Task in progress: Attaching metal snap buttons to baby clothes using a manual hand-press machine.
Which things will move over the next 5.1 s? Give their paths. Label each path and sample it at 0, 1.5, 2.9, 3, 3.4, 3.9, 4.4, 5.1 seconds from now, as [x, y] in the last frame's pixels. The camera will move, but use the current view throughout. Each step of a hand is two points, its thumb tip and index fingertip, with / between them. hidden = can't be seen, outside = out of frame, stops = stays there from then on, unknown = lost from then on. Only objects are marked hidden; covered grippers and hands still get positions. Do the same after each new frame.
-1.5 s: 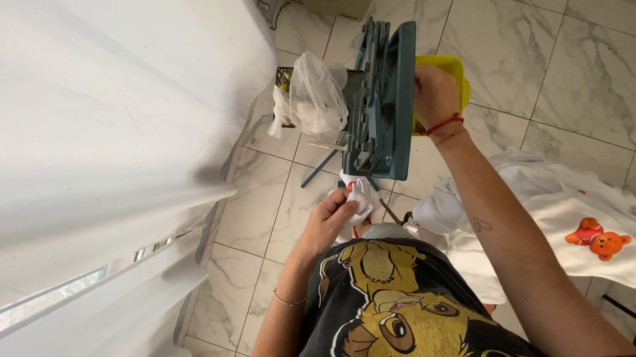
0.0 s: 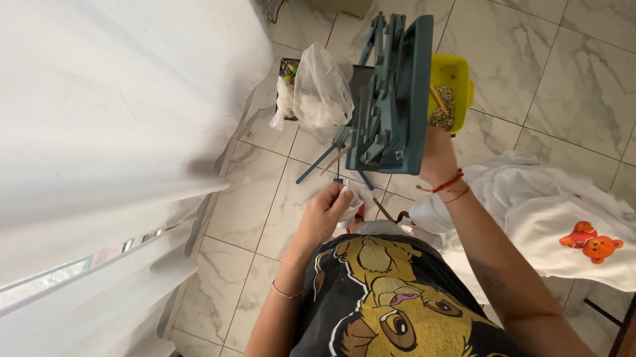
white baby garment: [350, 203] [348, 173] [367, 205] [377, 222] [402, 232] [389, 218] [392, 236] [334, 229]
left hand: [350, 194]/[351, 200] [348, 165]/[347, 171] [368, 197]/[369, 196] [374, 201]/[374, 199] [397, 216]/[397, 218] [390, 229]/[391, 226] [387, 228]/[383, 226] [337, 221]/[338, 207]
right hand: [409, 124]/[416, 137] [366, 158]/[366, 159] [379, 212]/[384, 205] [390, 217]/[398, 208] [414, 226]/[407, 219] [397, 224]/[395, 214] [393, 224]/[396, 222] [412, 137]/[412, 140]

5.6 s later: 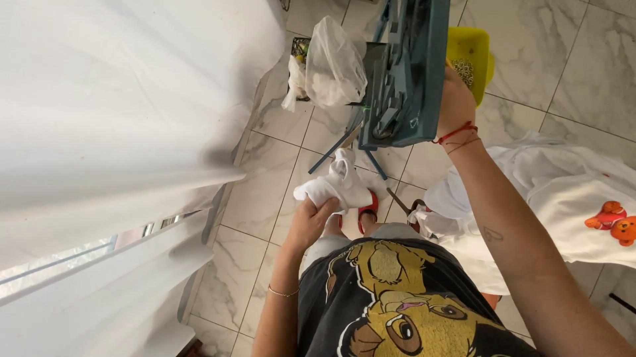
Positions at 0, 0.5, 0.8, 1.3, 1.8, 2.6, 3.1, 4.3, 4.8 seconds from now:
white baby garment: [333, 186] [331, 190] [333, 189] [370, 187] [374, 203] [346, 186] [353, 186] [371, 168] [364, 157]
left hand: [334, 205]/[336, 201] [333, 201]/[321, 183] [342, 198]/[337, 188] [373, 218]/[360, 204] [373, 226]/[373, 214] [370, 214]/[361, 199] [368, 211]/[362, 195] [360, 146]/[360, 148] [358, 142]/[355, 145]
right hand: [412, 83]/[420, 85] [392, 150]/[401, 160] [409, 117]/[415, 131] [442, 105]/[441, 99] [445, 104]/[448, 96] [415, 112]/[411, 121] [383, 134]/[380, 144] [374, 138]/[377, 131] [371, 130]/[373, 128]

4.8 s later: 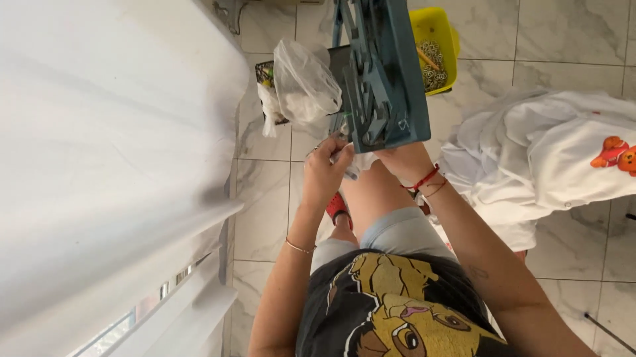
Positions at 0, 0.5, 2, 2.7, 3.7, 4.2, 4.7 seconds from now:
white baby garment: [360, 165] [361, 164] [376, 179] [384, 175] [373, 191] [377, 201] [363, 210]
left hand: [350, 153]/[347, 155] [351, 154]/[349, 156] [385, 194]/[377, 195] [390, 194]/[383, 195] [392, 214]/[381, 206] [394, 227]/[388, 211] [358, 230]/[347, 224]
right hand: [360, 138]/[361, 135] [367, 141]/[368, 141] [377, 127]/[375, 127] [411, 78]/[411, 76] [375, 137]/[379, 147] [392, 226]/[383, 212] [407, 203]/[408, 201]

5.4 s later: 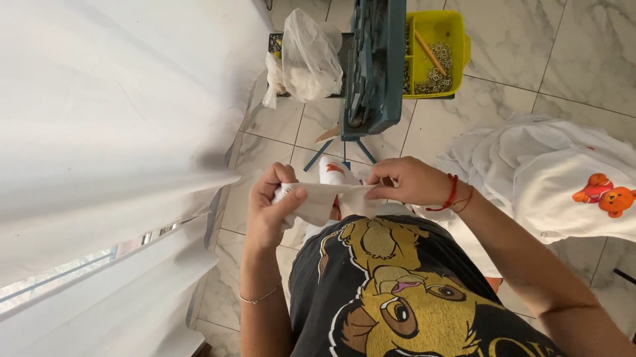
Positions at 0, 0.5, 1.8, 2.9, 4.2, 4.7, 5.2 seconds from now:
white baby garment: [330, 198] [349, 180] [351, 153] [349, 160] [376, 170] [369, 186] [368, 175]
left hand: [303, 190]/[290, 192] [355, 197]/[339, 163] [340, 133]/[341, 138] [340, 138]/[339, 143] [372, 184]/[364, 189] [379, 199]/[365, 191] [365, 191]/[361, 184]
right hand: [365, 193]/[370, 191] [374, 190]/[377, 191] [353, 133]/[356, 129] [369, 132]/[373, 148] [378, 174]/[384, 187] [376, 171]/[384, 186] [376, 166]/[381, 180]

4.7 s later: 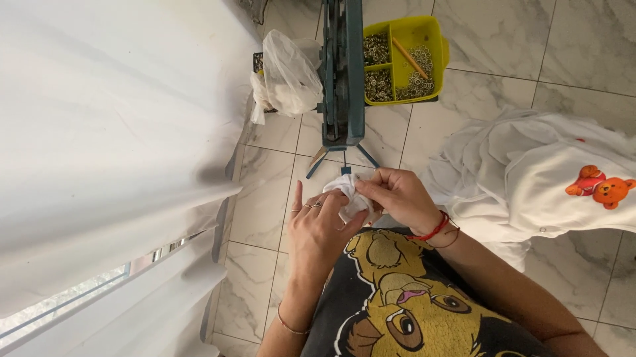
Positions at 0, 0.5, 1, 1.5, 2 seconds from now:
white baby garment: [350, 197] [350, 187] [331, 178] [330, 188] [326, 179]
left hand: [361, 210]/[346, 203] [348, 202]/[343, 196] [335, 204]/[330, 205] [323, 203]/[317, 204] [325, 202]/[318, 201]
right hand: [356, 182]/[365, 197] [358, 177]/[364, 190] [378, 87]/[381, 83] [377, 78]/[385, 87] [349, 128]/[351, 128]

